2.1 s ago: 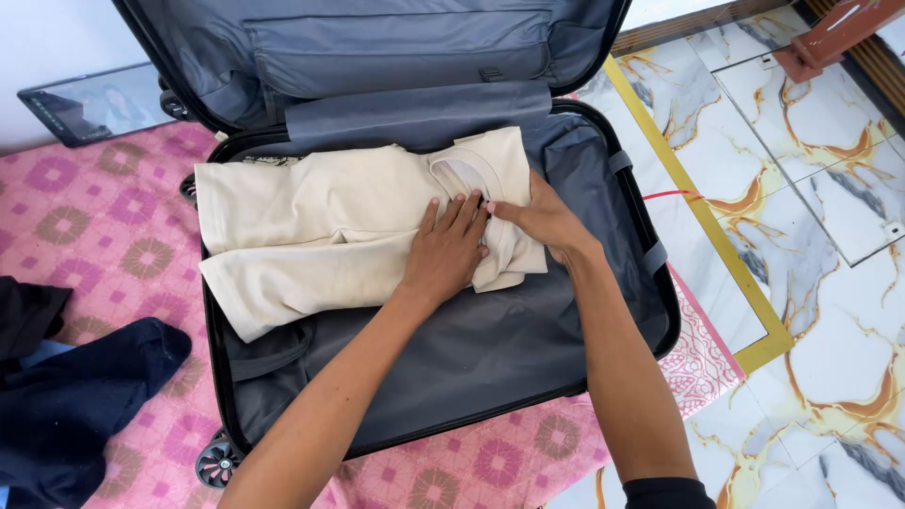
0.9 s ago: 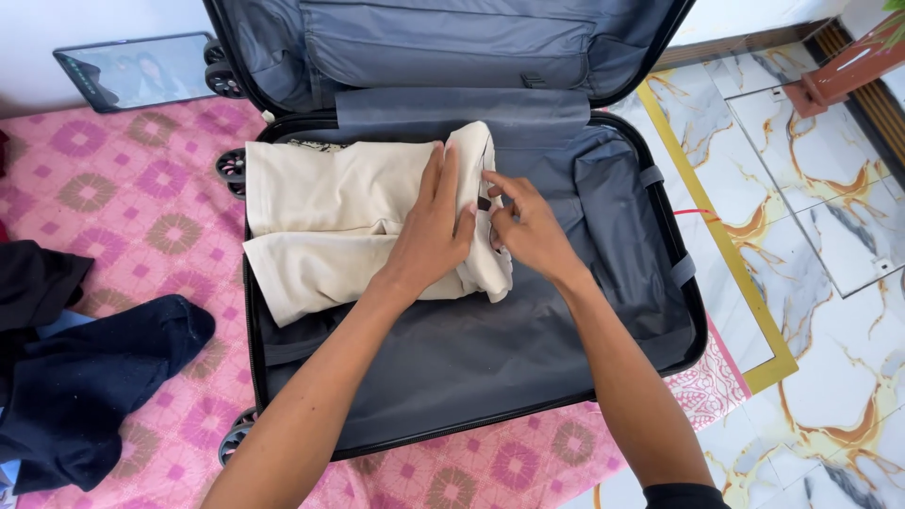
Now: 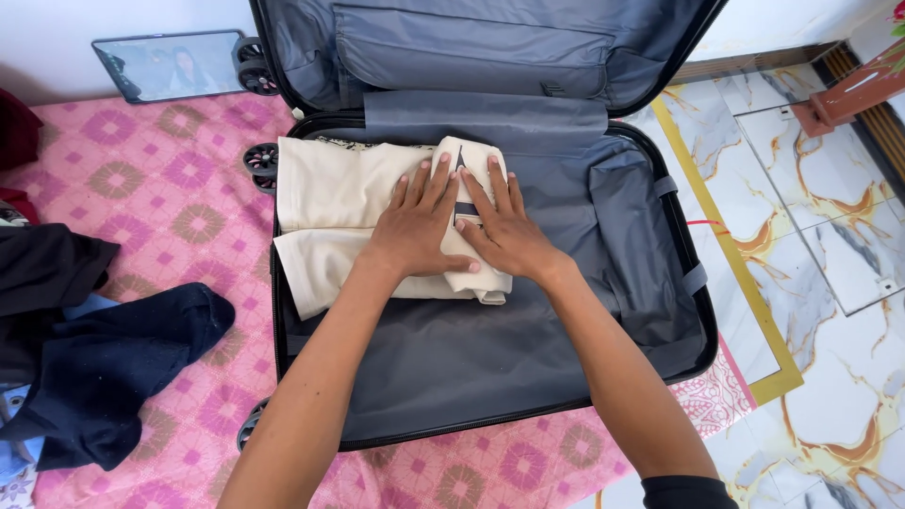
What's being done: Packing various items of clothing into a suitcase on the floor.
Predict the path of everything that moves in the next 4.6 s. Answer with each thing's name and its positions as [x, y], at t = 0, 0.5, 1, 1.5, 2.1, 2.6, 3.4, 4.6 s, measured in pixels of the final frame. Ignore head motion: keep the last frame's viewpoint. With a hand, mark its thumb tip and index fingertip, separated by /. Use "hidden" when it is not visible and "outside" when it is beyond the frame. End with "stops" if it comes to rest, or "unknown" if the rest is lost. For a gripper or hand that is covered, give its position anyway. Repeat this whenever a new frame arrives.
cream t-shirt with dark logo: [403, 221] [411, 222] [411, 219] [440, 215] [432, 218] [419, 222] [417, 228] [439, 225]
left hand: [475, 271]/[453, 172] [466, 275]/[452, 170] [469, 276]/[452, 168] [506, 261]/[481, 184] [476, 235]/[463, 160] [464, 188]/[446, 166] [427, 294]/[408, 165] [455, 288]/[415, 163]
right hand: [461, 224]/[467, 171] [486, 198]/[518, 150] [491, 199]/[503, 174] [518, 184]/[530, 160] [483, 200]/[512, 150] [449, 229]/[471, 153] [432, 287]/[428, 189] [467, 217]/[464, 196]

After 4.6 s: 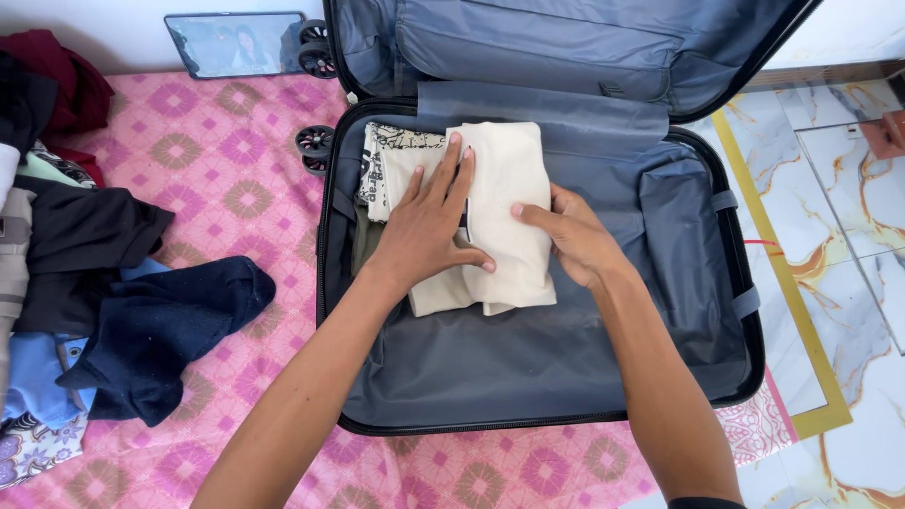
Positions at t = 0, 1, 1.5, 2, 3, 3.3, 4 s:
cream t-shirt with dark logo: [484, 215] [465, 209] [462, 218] [454, 217] [456, 203] [495, 170] [518, 158]
left hand: [493, 279]/[466, 150] [475, 172]/[450, 160] [440, 167]/[388, 102] [445, 189]/[422, 136] [451, 182]/[421, 132] [476, 187]/[427, 122] [487, 226]/[490, 215]
right hand: [514, 208]/[510, 187] [476, 244]/[488, 170] [471, 240]/[466, 184] [467, 232]/[483, 166] [463, 228]/[455, 218] [500, 205]/[498, 187] [507, 195]/[508, 179]

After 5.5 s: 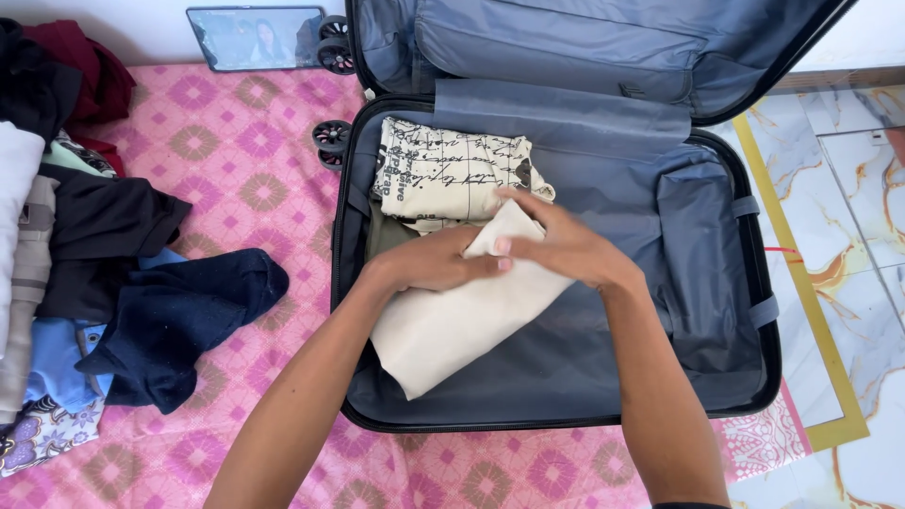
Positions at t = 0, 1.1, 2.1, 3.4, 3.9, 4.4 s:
cream t-shirt with dark logo: [471, 301] [488, 269] [520, 225] [472, 153] [461, 148] [463, 146]
left hand: [509, 264]/[505, 254] [502, 269]/[480, 248] [489, 225]/[471, 216] [422, 114]/[413, 102] [421, 118]/[407, 90] [423, 125]/[418, 100]
right hand: [498, 244]/[495, 194] [528, 203]/[530, 201] [580, 168]/[567, 182] [535, 128]/[534, 114] [506, 153]/[517, 113] [504, 153]/[526, 113]

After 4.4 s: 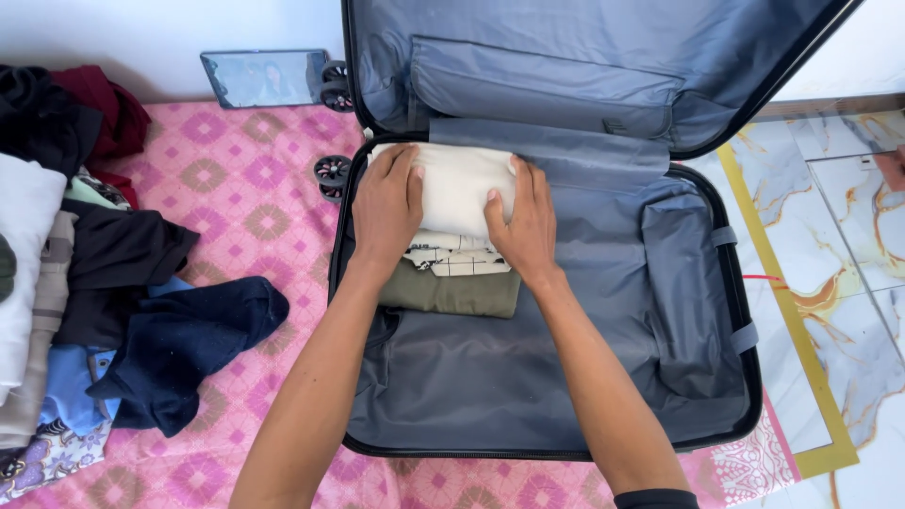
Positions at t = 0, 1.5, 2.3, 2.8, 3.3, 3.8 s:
left hand: [417, 171]/[412, 148] [429, 181]/[415, 156] [447, 190]/[433, 160] [442, 193]/[431, 165] [443, 193]/[433, 167] [454, 195]/[439, 164]
right hand: [495, 195]/[515, 158] [503, 197]/[498, 161] [453, 210]/[458, 171] [450, 211]/[481, 169] [453, 208]/[489, 172] [465, 198]/[496, 172]

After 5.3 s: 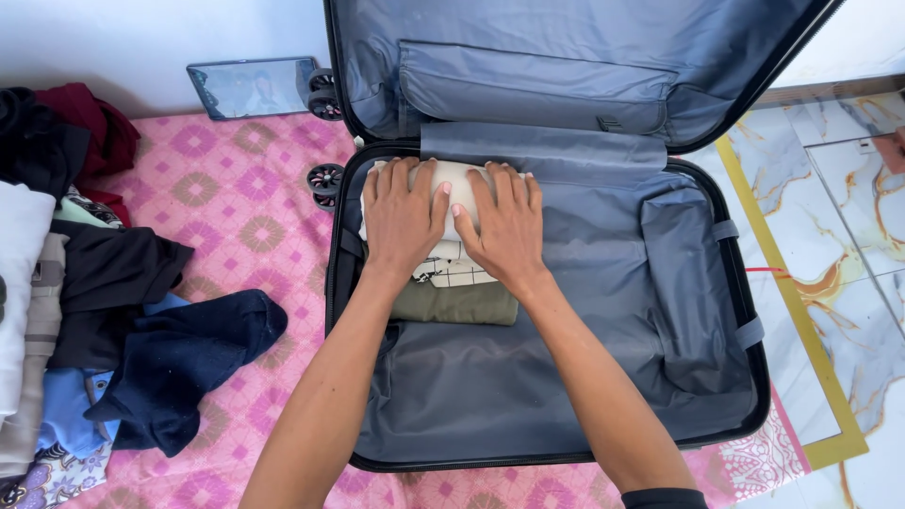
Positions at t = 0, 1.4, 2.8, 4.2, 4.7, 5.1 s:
navy blue sock: [188, 358] [188, 358] [188, 358] [277, 286] [391, 276] [478, 277]
left hand: [445, 188]/[429, 160] [357, 201]/[344, 161] outside/[9, 445] [271, 335]/[182, 247] [467, 266]/[468, 249] [513, 258]/[516, 248]
right hand: [457, 208]/[474, 171] [418, 217]/[414, 176] [108, 352]/[105, 340] [284, 284]/[272, 257] [500, 250]/[487, 242] [564, 254]/[540, 233]

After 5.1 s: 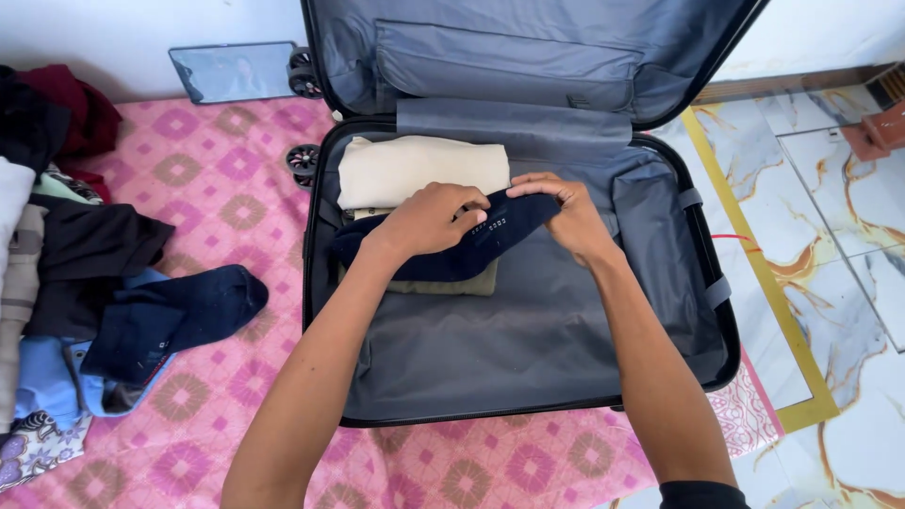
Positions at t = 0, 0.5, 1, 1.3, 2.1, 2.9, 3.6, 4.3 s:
navy blue sock: [452, 243] [455, 240] [471, 231] [469, 227] [489, 228] [495, 209] [496, 226] [474, 229]
left hand: [481, 217]/[485, 209] [463, 218]/[467, 201] [464, 227]/[461, 212] [464, 208]/[469, 201] [453, 234]/[441, 220] [447, 211]/[442, 172] [465, 214]/[464, 185] [464, 211]/[471, 203]
right hand: [531, 217]/[508, 196] [553, 207]/[516, 196] [550, 197]/[547, 160] [537, 206]/[533, 166] [547, 189]/[552, 186] [554, 190]/[579, 210] [518, 209]/[513, 203] [497, 217]/[489, 202]

